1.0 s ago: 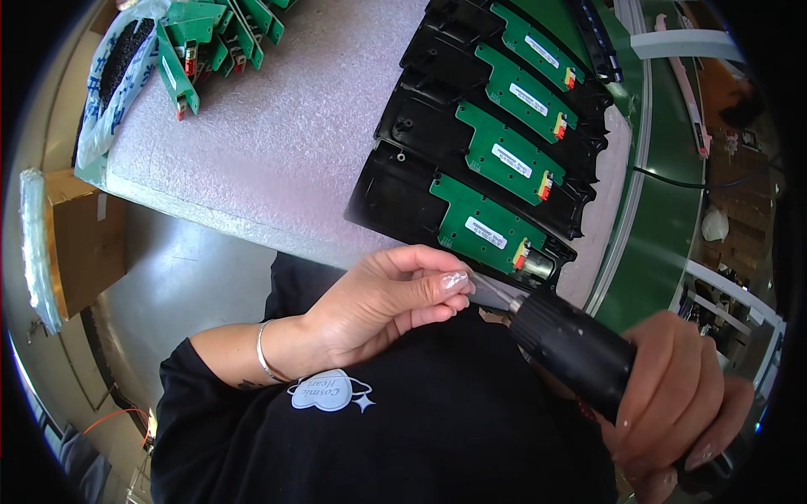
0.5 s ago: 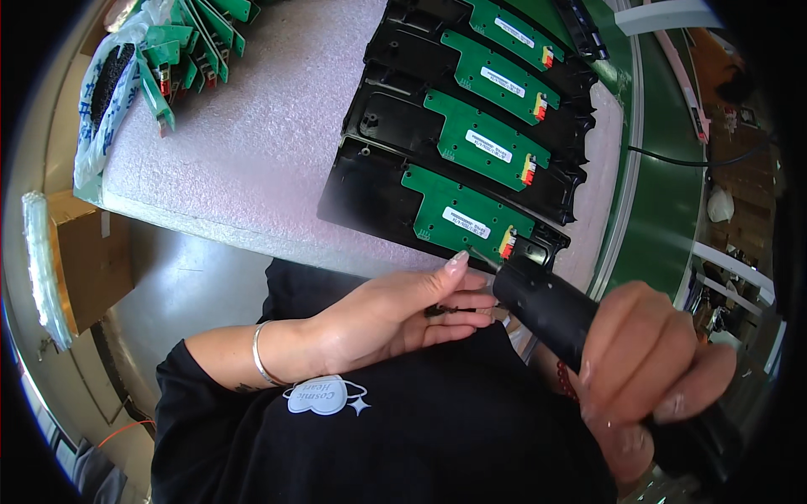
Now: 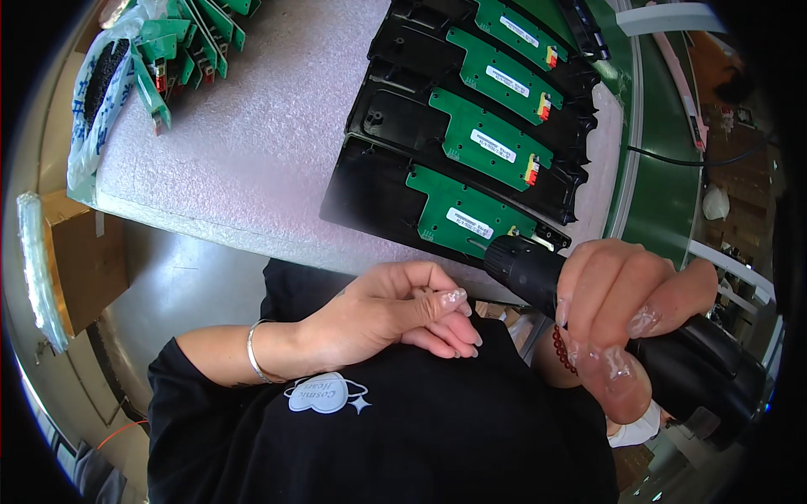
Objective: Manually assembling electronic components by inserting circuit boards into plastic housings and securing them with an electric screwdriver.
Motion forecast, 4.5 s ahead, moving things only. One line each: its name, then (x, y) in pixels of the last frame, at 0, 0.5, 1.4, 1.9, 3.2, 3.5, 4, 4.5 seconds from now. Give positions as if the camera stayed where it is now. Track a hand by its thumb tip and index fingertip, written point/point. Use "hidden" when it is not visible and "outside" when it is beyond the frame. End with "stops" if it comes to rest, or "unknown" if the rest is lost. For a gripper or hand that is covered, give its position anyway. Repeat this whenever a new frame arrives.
black electric screwdriver: (624, 328) (622, 358) (698, 341) (669, 290) (704, 290) (684, 264) (681, 252) (640, 387)
left hand: (450, 291)/(473, 301) (462, 278)/(477, 275) (485, 298)/(502, 305) (470, 300)/(479, 307) (488, 256)/(508, 265) (485, 279)/(501, 292) (491, 274)/(503, 274) (491, 267)/(508, 281)
right hand: (593, 362)/(656, 315) (637, 446)/(694, 413) (664, 365)/(712, 323) (650, 304)/(687, 264) (689, 313)/(722, 276) (672, 265)/(698, 229) (662, 263)/(690, 222) (657, 487)/(693, 465)

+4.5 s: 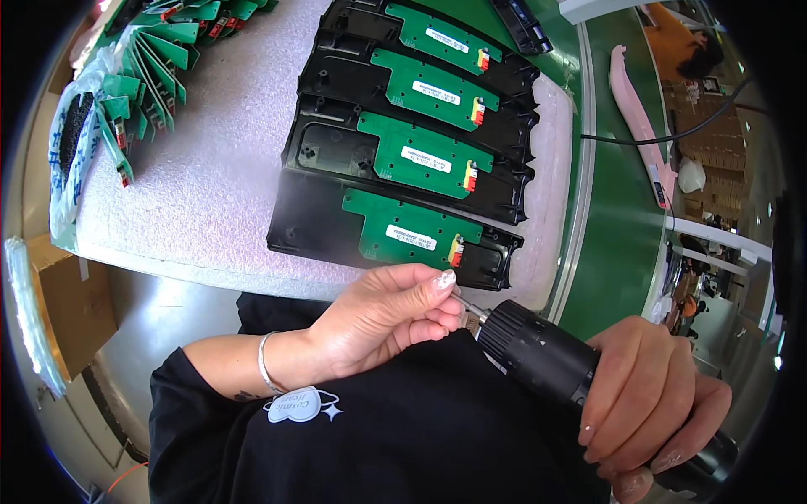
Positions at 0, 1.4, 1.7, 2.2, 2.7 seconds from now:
black electric screwdriver: (590, 382) (579, 375) (588, 362) (622, 275) (639, 246)
left hand: (432, 276)/(453, 288) (429, 284)/(447, 287) (450, 279)/(474, 297) unknown
right hand: (625, 486)/(666, 461) (617, 466)/(660, 434) (622, 438)/(670, 409) (622, 298)/(657, 260) (636, 252)/(656, 207)

